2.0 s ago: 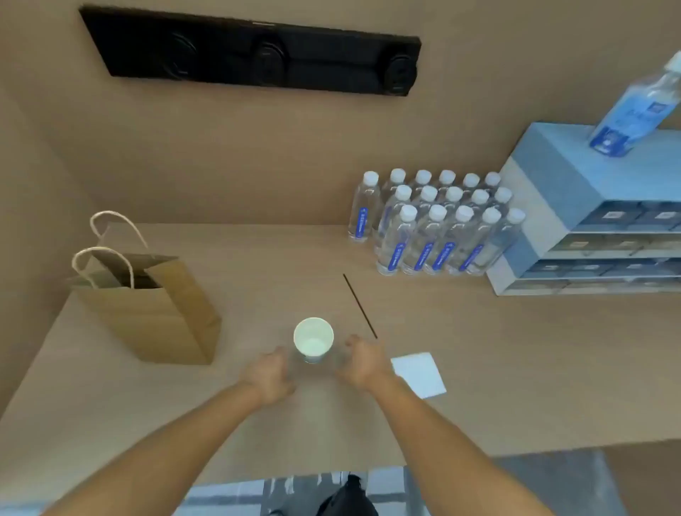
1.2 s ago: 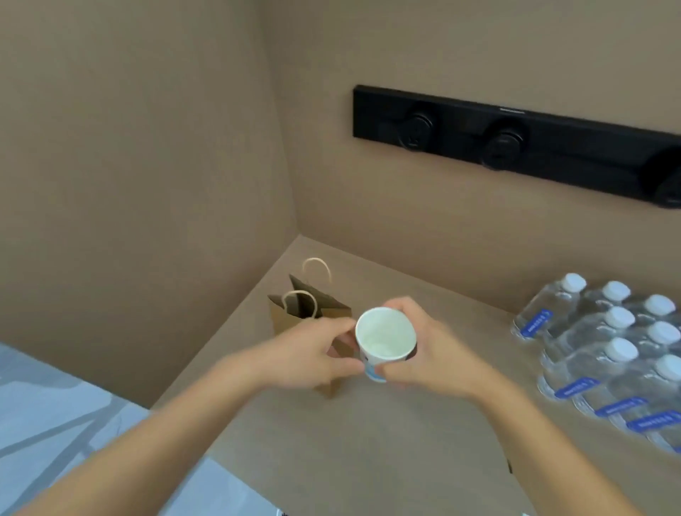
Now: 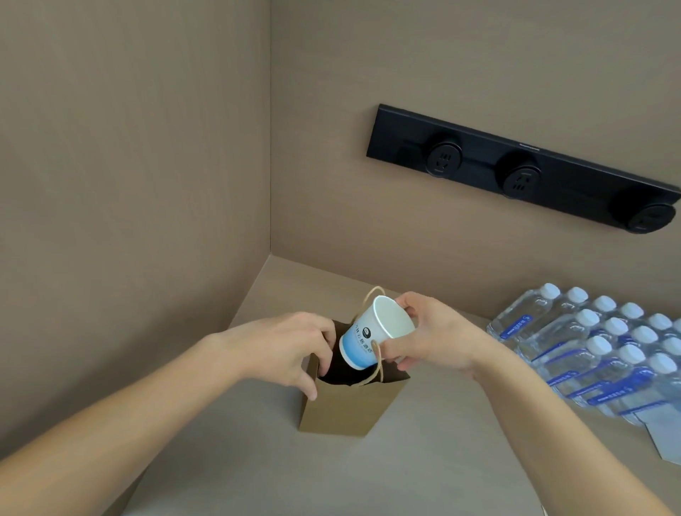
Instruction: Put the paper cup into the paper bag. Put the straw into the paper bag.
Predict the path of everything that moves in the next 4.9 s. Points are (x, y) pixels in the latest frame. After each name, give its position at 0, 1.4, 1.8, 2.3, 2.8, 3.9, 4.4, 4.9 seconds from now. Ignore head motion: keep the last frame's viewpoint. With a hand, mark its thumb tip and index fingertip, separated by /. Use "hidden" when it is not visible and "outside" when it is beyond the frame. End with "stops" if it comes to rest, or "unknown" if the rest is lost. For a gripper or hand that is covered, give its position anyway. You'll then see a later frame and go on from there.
white and blue paper cup: (375, 332) (339, 346) (362, 360) hidden hidden (335, 392) stops
thin dark straw: (511, 433) (511, 433) (511, 433) (511, 433) (511, 433) (511, 433) (493, 419) (475, 424)
brown paper bag with handles: (349, 392) (350, 389) (356, 399) (349, 395) (347, 397) (355, 377) stops
left hand: (322, 395)/(323, 375) (323, 394)/(313, 384) (331, 401)/(320, 389) (326, 398)/(311, 387) (322, 400)/(309, 390) (282, 419)/(250, 412) (281, 423)/(248, 415) (280, 425)/(248, 418)
right hand: (377, 355)/(383, 321) (346, 372)/(355, 345) (347, 374)/(367, 351) (334, 386)/(338, 391) (329, 387)/(332, 390) (505, 409)/(508, 409) (493, 415)/(496, 417) (478, 418)/(480, 422)

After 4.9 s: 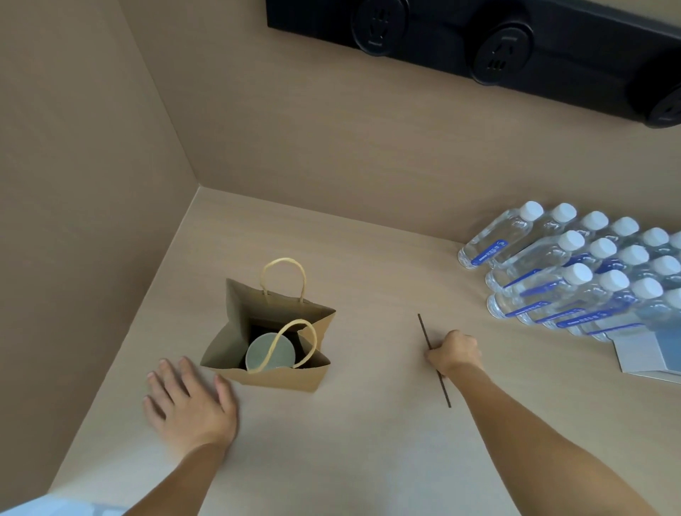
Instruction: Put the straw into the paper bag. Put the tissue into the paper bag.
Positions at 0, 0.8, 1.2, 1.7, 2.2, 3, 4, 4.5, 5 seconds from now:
thin dark straw: (434, 360) (420, 368) (409, 358) (365, 244) hidden hidden hidden hidden hidden
folded white tissue: (512, 455) (512, 455) (512, 455) hidden hidden hidden (529, 458) (532, 458) (519, 451)
left hand: (218, 384)/(186, 377) (218, 384)/(187, 378) (218, 383)/(187, 376) (215, 379)/(184, 369) (215, 380)/(185, 368) (216, 382)/(187, 370) (269, 420)/(241, 397) (322, 431)/(289, 409) (325, 427)/(289, 403)
right hand: (437, 355)/(440, 356) (417, 356)/(418, 354) (410, 350)/(412, 354) (348, 270)/(361, 267) (272, 271)/(277, 290) (273, 282)/(246, 286) (494, 462)/(530, 443) (505, 464)/(517, 443) (516, 464)/(509, 451)

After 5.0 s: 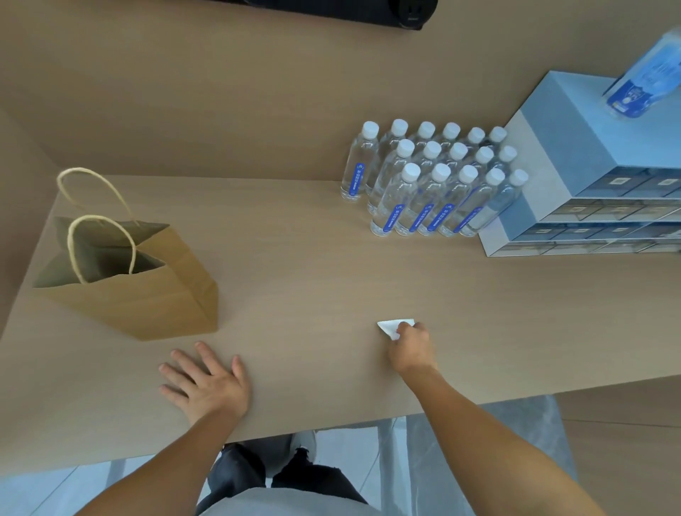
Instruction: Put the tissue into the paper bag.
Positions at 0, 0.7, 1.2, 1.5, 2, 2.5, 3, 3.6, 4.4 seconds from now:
folded white tissue: (396, 328) (217, 250) outside (47, 214) (78, 249) (104, 258) hidden hidden (56, 240)
left hand: (234, 359)/(198, 349) (192, 383)/(181, 356) (144, 378)/(124, 352) (121, 352)/(81, 333) (124, 338)/(93, 325) (127, 337)/(92, 324) (124, 336)/(87, 323) (128, 337)/(93, 326) (125, 333)/(117, 320)
right hand: (402, 343)/(399, 336) (229, 257)/(218, 249) (54, 120)/outside (109, 196)/(110, 215) (133, 239)/(116, 242) (145, 254)/(146, 258) (159, 269)/(162, 270) (156, 272)/(167, 278) (122, 228)/(122, 175)

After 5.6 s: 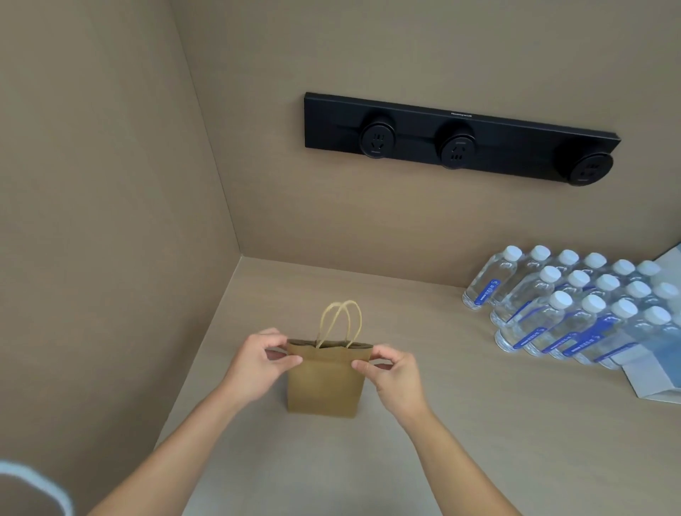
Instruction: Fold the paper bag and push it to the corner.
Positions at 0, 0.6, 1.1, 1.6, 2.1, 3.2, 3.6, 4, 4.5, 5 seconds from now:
brown paper bag with handles: (327, 378) (327, 380) (326, 381) (327, 379) (327, 377) (371, 373) (415, 331) (435, 274) (414, 277) (416, 273)
left hand: (297, 363)/(301, 351) (278, 359)/(306, 354) (318, 362)/(318, 351) (314, 370)/(314, 347) (317, 398)/(312, 348) (363, 387)/(343, 339) (412, 341)/(391, 293) (432, 277)/(405, 239) (404, 277)/(395, 258) (404, 272)/(388, 253)
right hand: (351, 365)/(355, 361) (358, 358)/(346, 354) (337, 359)/(339, 351) (340, 362)/(342, 353) (337, 388)/(343, 354) (387, 389)/(388, 358) (434, 340)/(431, 316) (454, 273)/(451, 256) (429, 271)/(434, 259) (433, 273)/(445, 262)

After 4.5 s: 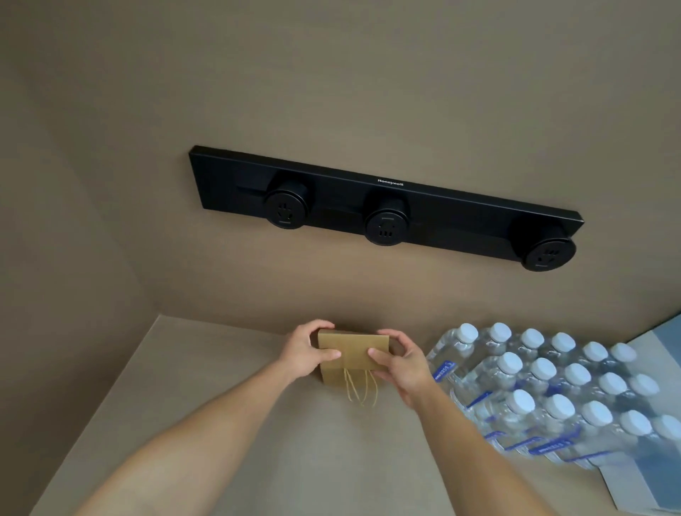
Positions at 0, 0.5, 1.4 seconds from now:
left hand: (341, 358)/(333, 331) (343, 349)/(325, 323) (342, 334)/(346, 329)
right hand: (369, 352)/(376, 336) (377, 351)/(391, 338) (386, 354)/(386, 365)

